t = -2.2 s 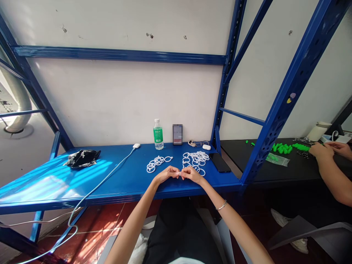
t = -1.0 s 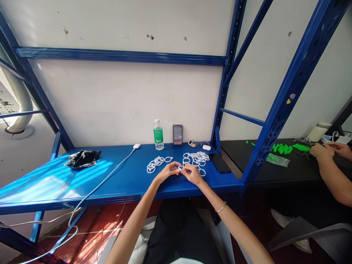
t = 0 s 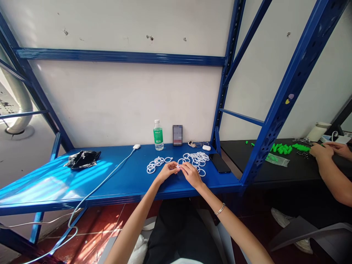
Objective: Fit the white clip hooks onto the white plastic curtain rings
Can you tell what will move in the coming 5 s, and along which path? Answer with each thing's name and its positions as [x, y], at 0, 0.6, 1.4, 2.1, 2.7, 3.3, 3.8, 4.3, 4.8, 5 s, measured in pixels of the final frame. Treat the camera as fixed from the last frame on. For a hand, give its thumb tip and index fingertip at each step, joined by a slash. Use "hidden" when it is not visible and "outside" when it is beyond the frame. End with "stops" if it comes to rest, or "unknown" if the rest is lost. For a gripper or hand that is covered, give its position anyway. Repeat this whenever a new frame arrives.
white plastic curtain ring with clip hook: [180, 163] [179, 170] [179, 168] [179, 171] stops
left hand: [181, 170]/[180, 167] [179, 166]/[180, 169] [180, 166]/[179, 169] [179, 166]/[177, 171] [180, 169]/[178, 176] stops
right hand: [182, 167]/[178, 166] [180, 170]/[177, 172] [184, 165]/[181, 166] [180, 168]/[180, 171] [180, 171]/[180, 176] [180, 170]/[180, 177] stops

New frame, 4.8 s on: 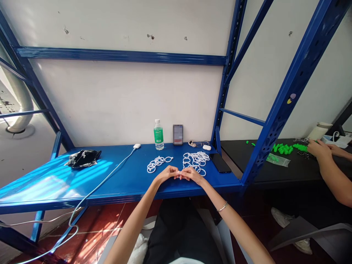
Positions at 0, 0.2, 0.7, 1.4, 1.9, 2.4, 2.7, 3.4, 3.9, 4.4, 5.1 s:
white plastic curtain ring with clip hook: [180, 172] [180, 172] [180, 167] [178, 167] [179, 167] [179, 167] [179, 167] [180, 168] [181, 167] [178, 165] [175, 170]
left hand: [181, 172]/[178, 178] [181, 171]/[179, 177] [178, 163]/[181, 164] [182, 170]/[183, 163] [182, 170]/[183, 166] [182, 170]/[183, 166] [182, 171]/[183, 166] [183, 172]/[183, 167] [179, 172]/[179, 163] [176, 180]/[179, 168] [174, 175]/[177, 170]
right hand: [180, 173]/[180, 180] [180, 172]/[180, 179] [184, 163]/[180, 167] [180, 168]/[176, 169] [182, 166]/[180, 164] [182, 165]/[180, 164] [183, 164]/[181, 165] [183, 165]/[183, 167] [185, 163]/[186, 166] [183, 165]/[184, 168] [180, 168]/[179, 168]

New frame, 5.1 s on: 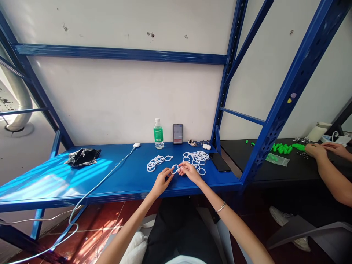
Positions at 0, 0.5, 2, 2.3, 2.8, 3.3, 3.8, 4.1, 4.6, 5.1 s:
left hand: [174, 174]/[177, 169] [175, 174]/[176, 175] [173, 174]/[175, 174] [173, 174]/[175, 174] [173, 175]/[175, 175] [173, 175]/[175, 175] [173, 174]/[174, 175] [174, 174]/[174, 174] [173, 172]/[174, 177] [171, 168]/[172, 177]

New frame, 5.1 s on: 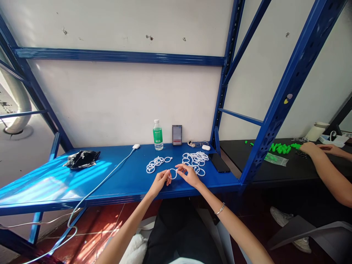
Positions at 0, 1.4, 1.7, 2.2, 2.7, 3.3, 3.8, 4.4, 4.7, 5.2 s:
left hand: [171, 170]/[171, 178] [176, 177]/[174, 166] [176, 177]/[174, 166] [176, 178]/[175, 167] [176, 178]/[175, 168] [176, 178]/[175, 168] [175, 175]/[175, 169] [177, 177]/[176, 170] [174, 173]/[175, 179] [170, 169]/[172, 180]

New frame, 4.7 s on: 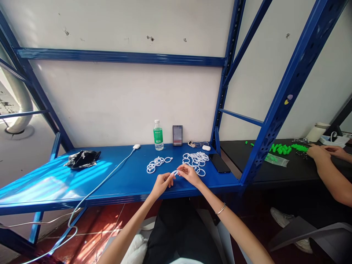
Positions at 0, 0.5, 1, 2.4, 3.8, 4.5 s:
white plastic curtain ring with clip hook: [174, 173] [171, 173] [171, 174] [172, 174] [150, 169] hidden
left hand: [175, 173]/[176, 180] [171, 170]/[172, 180] [171, 170]/[172, 181] [176, 177]/[174, 170] [155, 170]/[151, 165] [160, 169]/[162, 163]
right hand: [178, 172]/[177, 171] [176, 173]/[175, 172] [177, 173]/[176, 174] [177, 173]/[176, 174] [182, 171]/[182, 164] [179, 173]/[177, 174]

